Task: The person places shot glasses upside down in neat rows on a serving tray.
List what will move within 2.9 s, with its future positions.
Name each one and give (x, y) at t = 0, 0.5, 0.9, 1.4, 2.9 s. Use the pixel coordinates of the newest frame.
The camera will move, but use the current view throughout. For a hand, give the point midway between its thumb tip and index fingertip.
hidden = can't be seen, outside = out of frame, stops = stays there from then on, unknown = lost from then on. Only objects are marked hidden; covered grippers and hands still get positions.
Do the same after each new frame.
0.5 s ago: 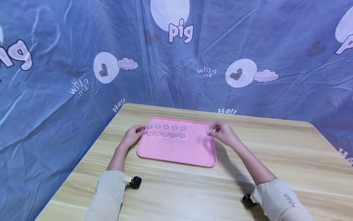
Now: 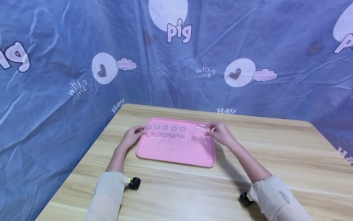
clear shot glass: (202, 129) (198, 130) (197, 129) (197, 131) (191, 132)
right hand: (209, 132) (206, 131) (206, 130) (204, 128) (192, 129)

